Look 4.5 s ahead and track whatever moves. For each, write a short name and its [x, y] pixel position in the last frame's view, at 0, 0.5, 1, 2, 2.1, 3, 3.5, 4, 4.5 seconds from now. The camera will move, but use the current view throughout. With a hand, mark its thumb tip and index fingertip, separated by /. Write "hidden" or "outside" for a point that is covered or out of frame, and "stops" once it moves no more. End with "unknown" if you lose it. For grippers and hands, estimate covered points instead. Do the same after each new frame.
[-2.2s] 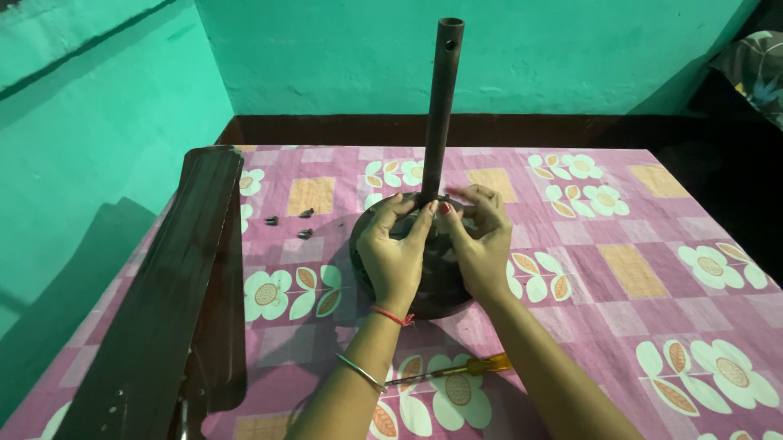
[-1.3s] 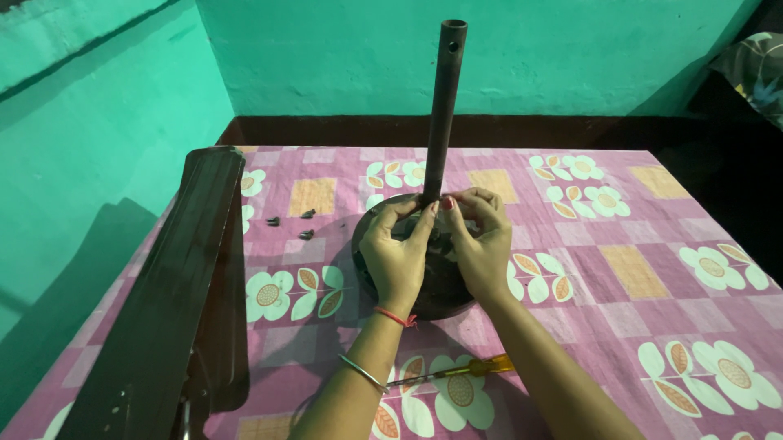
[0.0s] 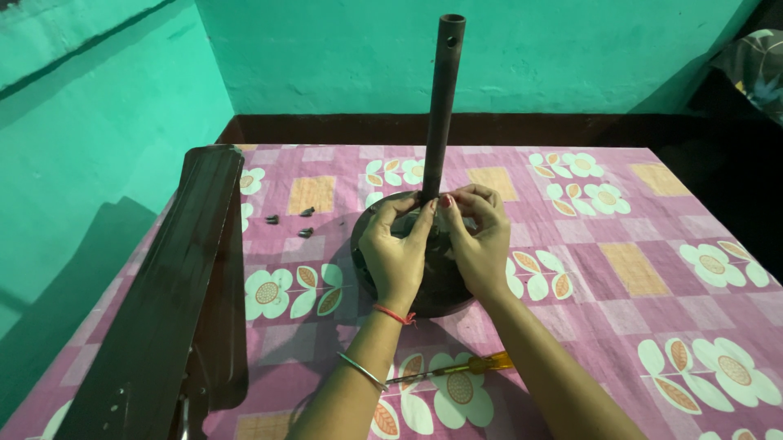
left hand: [430, 204]/[420, 202] [431, 203]/[422, 201] [431, 204]/[421, 202] [431, 202]/[422, 202] [429, 201]/[422, 201] [419, 202]/[418, 203] stops

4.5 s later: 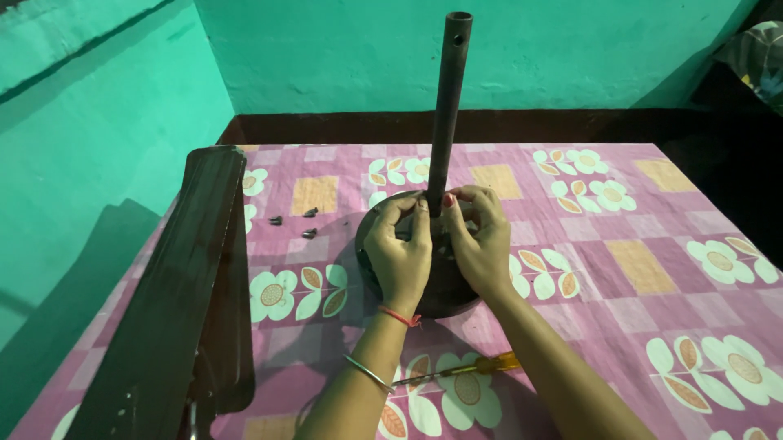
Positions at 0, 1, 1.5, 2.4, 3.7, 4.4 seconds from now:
dark ceiling fan motor with downrod: [434, 236] [434, 236] [432, 234] [434, 236] [411, 223] [412, 226]
left hand: [421, 204]/[420, 203] [424, 201]/[423, 203] [424, 201]/[424, 200] [422, 205]/[423, 195] [352, 236]/[361, 263] [359, 252]/[354, 250]
right hand: [447, 201]/[448, 195] [450, 194]/[446, 198] [449, 197]/[453, 197] [461, 201]/[459, 179] [482, 235]/[479, 211] [487, 230]/[471, 224]

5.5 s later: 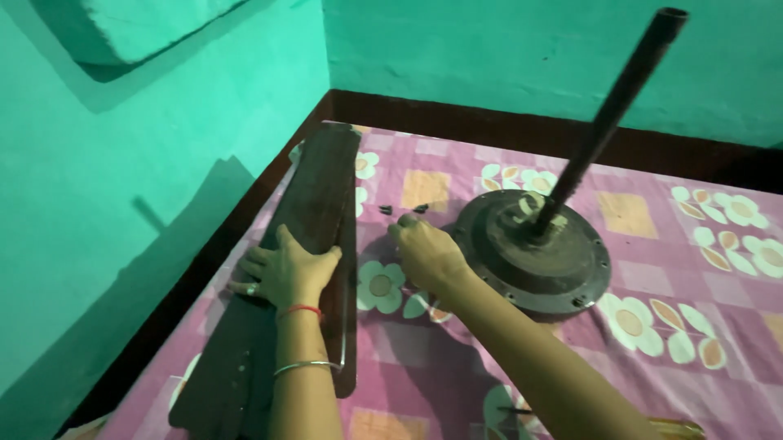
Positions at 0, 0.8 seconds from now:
right hand: [409, 254]/[401, 237] [399, 233]/[389, 214]

